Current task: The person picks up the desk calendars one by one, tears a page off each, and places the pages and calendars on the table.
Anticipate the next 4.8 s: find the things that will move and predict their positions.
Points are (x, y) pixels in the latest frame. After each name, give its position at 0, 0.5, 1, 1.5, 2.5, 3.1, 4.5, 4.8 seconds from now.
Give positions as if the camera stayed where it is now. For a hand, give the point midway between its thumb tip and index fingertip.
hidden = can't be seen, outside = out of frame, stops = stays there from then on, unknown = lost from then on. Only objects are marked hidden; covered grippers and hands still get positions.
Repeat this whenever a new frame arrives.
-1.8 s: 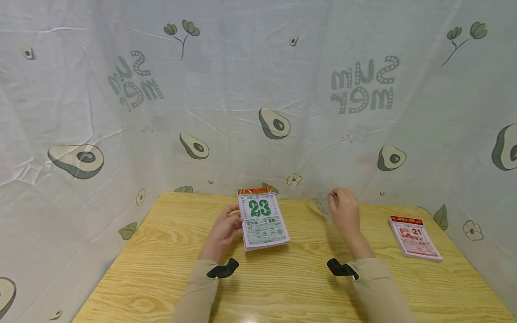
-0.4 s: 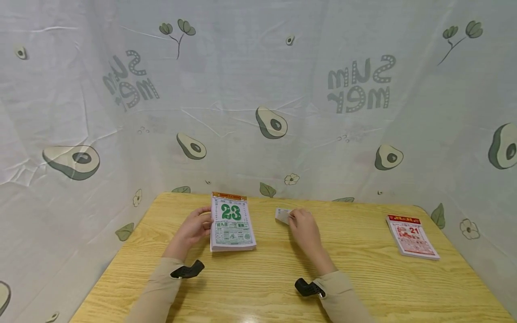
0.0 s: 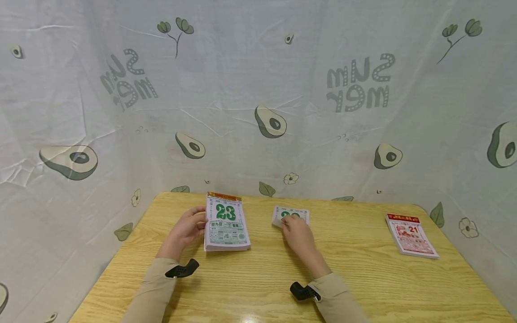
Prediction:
green-print tear-off calendar: (226, 222) (220, 222) (213, 224) (208, 224) (196, 222) stops
green 22 calendar page: (291, 218) (286, 222) (276, 224) (265, 227) (245, 230) (238, 230) (234, 229) (234, 229)
left hand: (213, 213) (208, 213) (201, 213) (196, 214) (180, 208) (175, 207) (163, 204) (166, 198)
right hand: (286, 224) (279, 232) (267, 237) (256, 242) (237, 247) (230, 248) (225, 245) (234, 244)

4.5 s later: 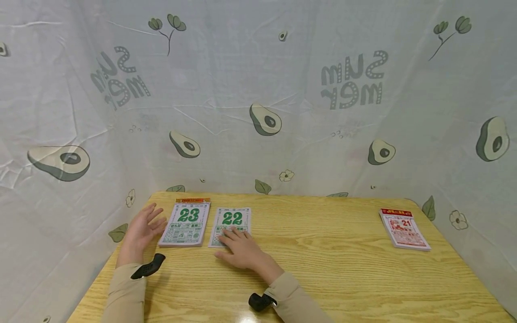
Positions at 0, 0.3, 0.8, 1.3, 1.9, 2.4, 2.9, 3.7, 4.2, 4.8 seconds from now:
left hand: (158, 204) (161, 198) (178, 193) (206, 197) (244, 217) (268, 231) (287, 228) (327, 217) (342, 214) (361, 219)
right hand: (222, 244) (231, 242) (249, 235) unknown

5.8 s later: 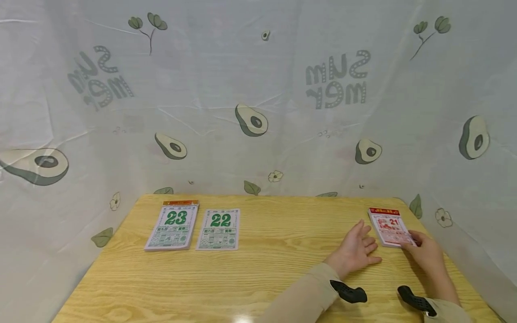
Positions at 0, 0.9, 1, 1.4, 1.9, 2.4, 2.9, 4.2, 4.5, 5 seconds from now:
small red tear-off calendar: (391, 227) (388, 231) (389, 231) (388, 233) (387, 234) (383, 229) (377, 221) (355, 216) (349, 215) (337, 215)
right hand: (412, 235) (409, 238) (408, 239) (409, 241) (414, 241) (410, 238) (405, 229) (380, 221) (373, 219) (362, 220)

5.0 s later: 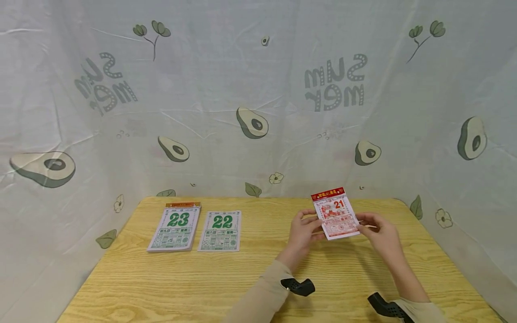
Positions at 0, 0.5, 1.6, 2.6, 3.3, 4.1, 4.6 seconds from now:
small red tear-off calendar: (336, 214) (327, 215) (309, 221) (300, 221) (294, 216) stops
left hand: (324, 215) (314, 216) (298, 216) (288, 209) (282, 206) stops
right hand: (362, 220) (349, 221) (330, 230) (322, 230) (303, 223) (290, 233) (290, 233)

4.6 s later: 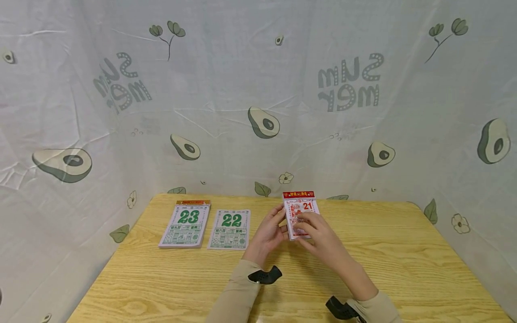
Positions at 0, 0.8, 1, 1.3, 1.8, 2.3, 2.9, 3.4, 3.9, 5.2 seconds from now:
small red tear-off calendar: (301, 216) (302, 217) (302, 216) (302, 216) (304, 217) (305, 218) (308, 222) (313, 225) stops
left hand: (291, 205) (292, 206) (292, 206) (292, 206) (293, 206) (295, 207) (299, 211) (303, 212) stops
right hand: (300, 234) (303, 235) (303, 234) (304, 233) (305, 234) (306, 231) (316, 221) (323, 216) (333, 211) (323, 183)

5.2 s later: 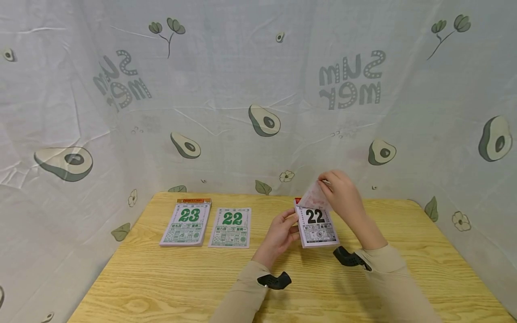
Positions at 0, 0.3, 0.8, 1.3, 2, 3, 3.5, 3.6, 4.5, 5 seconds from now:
small red tear-off calendar: (316, 223) (315, 221) (313, 221) (311, 221) stops
left hand: (304, 211) (303, 211) (301, 210) stops
right hand: (324, 182) (317, 176) (310, 172) (309, 173) (314, 174) (315, 174) (318, 170) stops

